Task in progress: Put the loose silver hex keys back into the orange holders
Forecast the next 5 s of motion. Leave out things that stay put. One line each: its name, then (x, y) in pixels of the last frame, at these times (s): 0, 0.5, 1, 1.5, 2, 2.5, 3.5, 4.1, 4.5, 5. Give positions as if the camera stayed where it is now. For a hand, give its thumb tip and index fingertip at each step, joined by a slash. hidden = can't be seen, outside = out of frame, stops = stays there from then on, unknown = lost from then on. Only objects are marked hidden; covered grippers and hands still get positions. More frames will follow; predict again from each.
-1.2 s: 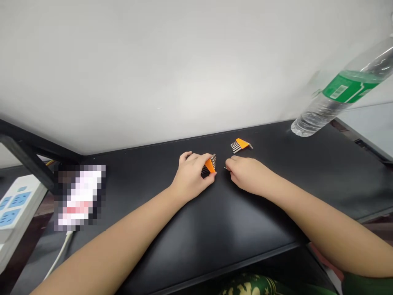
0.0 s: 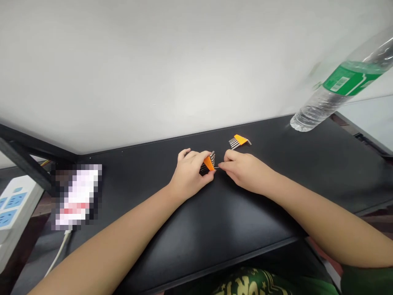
light orange hex key holder: (209, 163) (209, 163) (201, 157) (197, 153) (194, 150) stops
orange hex key holder: (241, 139) (241, 139) (241, 139) (230, 149) (212, 167) (207, 169) (210, 164) stops
large silver hex key: hidden hidden hidden hidden hidden hidden (217, 161) (229, 158) (228, 160) (227, 163)
left hand: (212, 170)/(212, 155) (212, 169)/(212, 153) (204, 163)/(204, 151) (207, 164)/(209, 154) (216, 173)/(208, 168) (210, 174)/(204, 169) (210, 169)/(209, 157) (210, 167)/(208, 152) stops
right hand: (227, 168)/(224, 171) (221, 169)/(214, 170) (247, 139)/(243, 133) (238, 151)/(233, 150) (223, 170)/(220, 170) (234, 161)/(232, 163) (226, 163)/(219, 162) (236, 162)/(239, 161) (229, 161)/(228, 157) (237, 156)/(230, 155)

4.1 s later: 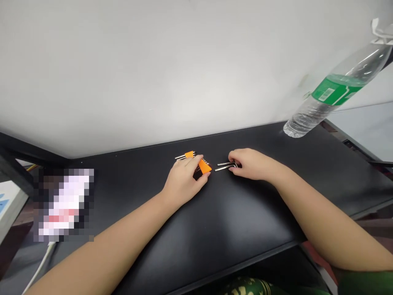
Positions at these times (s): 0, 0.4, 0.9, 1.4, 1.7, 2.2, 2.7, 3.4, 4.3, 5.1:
orange hex key holder: (204, 166) (206, 167) (205, 167) (205, 167) (206, 167) (211, 171) (211, 172) (212, 173) (211, 173) (206, 175)
medium silver hex key: hidden hidden (219, 160) (223, 167) (221, 168) hidden hidden hidden hidden hidden
left hand: (206, 172)/(204, 158) (208, 174)/(206, 157) (205, 172)/(205, 157) (206, 173)/(205, 157) (207, 173)/(207, 157) (211, 177)/(210, 163) (212, 179)/(211, 167) (211, 178)/(212, 162) (210, 178)/(212, 164) (208, 177)/(205, 173)
right hand: (232, 168)/(234, 166) (225, 167)/(223, 162) (232, 162)/(225, 160) (229, 172)/(233, 172) (228, 169)/(228, 169) (213, 168)/(213, 173) (213, 165)/(220, 173) (216, 168)/(212, 165) (219, 172)/(217, 167) (216, 172)/(218, 168)

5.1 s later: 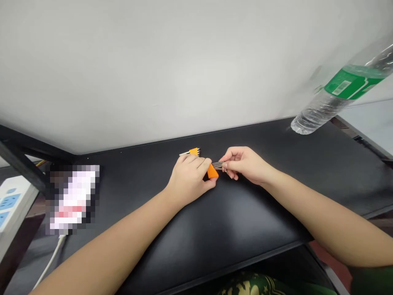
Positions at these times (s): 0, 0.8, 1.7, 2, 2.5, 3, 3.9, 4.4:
orange hex key holder: (212, 172) (209, 170) (210, 170) (210, 169) (209, 170) (211, 171) (206, 166) (203, 165)
largest silver hex key: (225, 168) (225, 168) (225, 168) (225, 168) (225, 168) (225, 168) (220, 172) (222, 176)
small silver hex key: (217, 167) (228, 159) (229, 157) (229, 157) (229, 157) (230, 157) hidden hidden
thin silver hex key: (217, 165) (230, 157) (234, 149) (233, 154) hidden hidden hidden hidden
very thin silver hex key: (218, 163) (231, 155) (234, 143) (237, 152) hidden hidden hidden hidden
left hand: (214, 174)/(210, 169) (210, 173)/(210, 163) (210, 173)/(211, 164) (211, 173)/(211, 163) (210, 173)/(210, 164) (212, 175)/(213, 165) (208, 172)/(209, 154) (205, 171)/(207, 153)
right hand: (222, 168)/(224, 165) (237, 157)/(238, 156) (240, 146)/(242, 151) (246, 153)/(252, 158) (239, 156)/(238, 153) (240, 158)/(238, 159) (231, 174)/(231, 175) (237, 173)/(236, 177)

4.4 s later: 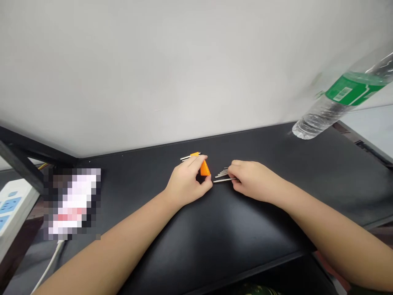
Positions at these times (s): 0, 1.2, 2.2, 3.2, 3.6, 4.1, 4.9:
orange hex key holder: (204, 169) (211, 171) (208, 170) (212, 177) (212, 176) (208, 171) (210, 172)
largest silver hex key: (223, 180) (220, 176) (214, 180) (220, 187) (219, 187) (212, 184) (215, 184)
large silver hex key: hidden hidden (223, 176) (222, 180) (218, 182) hidden hidden
left hand: (206, 175)/(208, 158) (210, 175)/(215, 162) (207, 175)/(212, 160) (212, 179)/(216, 168) (214, 181)/(212, 174) (208, 175)/(213, 163) (208, 176)/(214, 162)
right hand: (238, 178)/(237, 182) (216, 178)/(221, 178) (236, 178)/(236, 181) (219, 181)/(226, 178) (217, 184)/(219, 178) (237, 169)/(235, 172) (235, 180)/(233, 183)

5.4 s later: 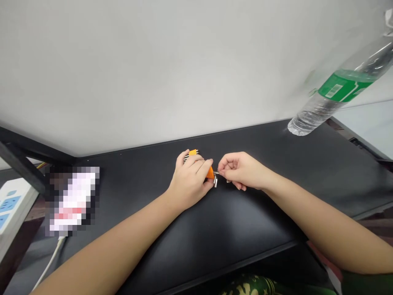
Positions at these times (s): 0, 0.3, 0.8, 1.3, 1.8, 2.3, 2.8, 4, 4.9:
small silver hex key: hidden hidden (223, 167) (223, 168) (224, 171) (217, 171) (217, 176) hidden hidden
right hand: (219, 176)/(220, 173) (211, 174)/(213, 172) (232, 164)/(232, 166) (234, 167)/(233, 170) (235, 169)/(235, 173) (231, 177)/(229, 179) (215, 172)/(219, 173) (232, 165)/(230, 167) (232, 174)/(232, 177)

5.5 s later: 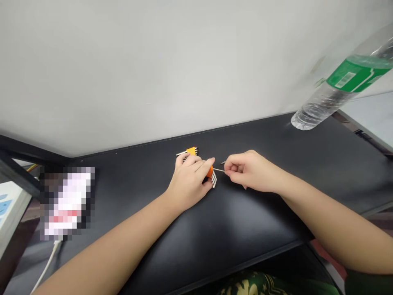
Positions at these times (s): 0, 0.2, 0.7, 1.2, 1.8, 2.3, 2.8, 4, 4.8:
very thin silver hex key: hidden hidden hidden (225, 162) (227, 162) (225, 158) (218, 172) (213, 172) hidden
right hand: (231, 174)/(232, 177) (220, 172)/(225, 171) (212, 176)/(219, 171) (235, 160)/(233, 163) (234, 161)/(229, 162) (239, 168)/(241, 171) (227, 177)/(228, 179) (209, 173)/(217, 169) (212, 169)/(215, 168)

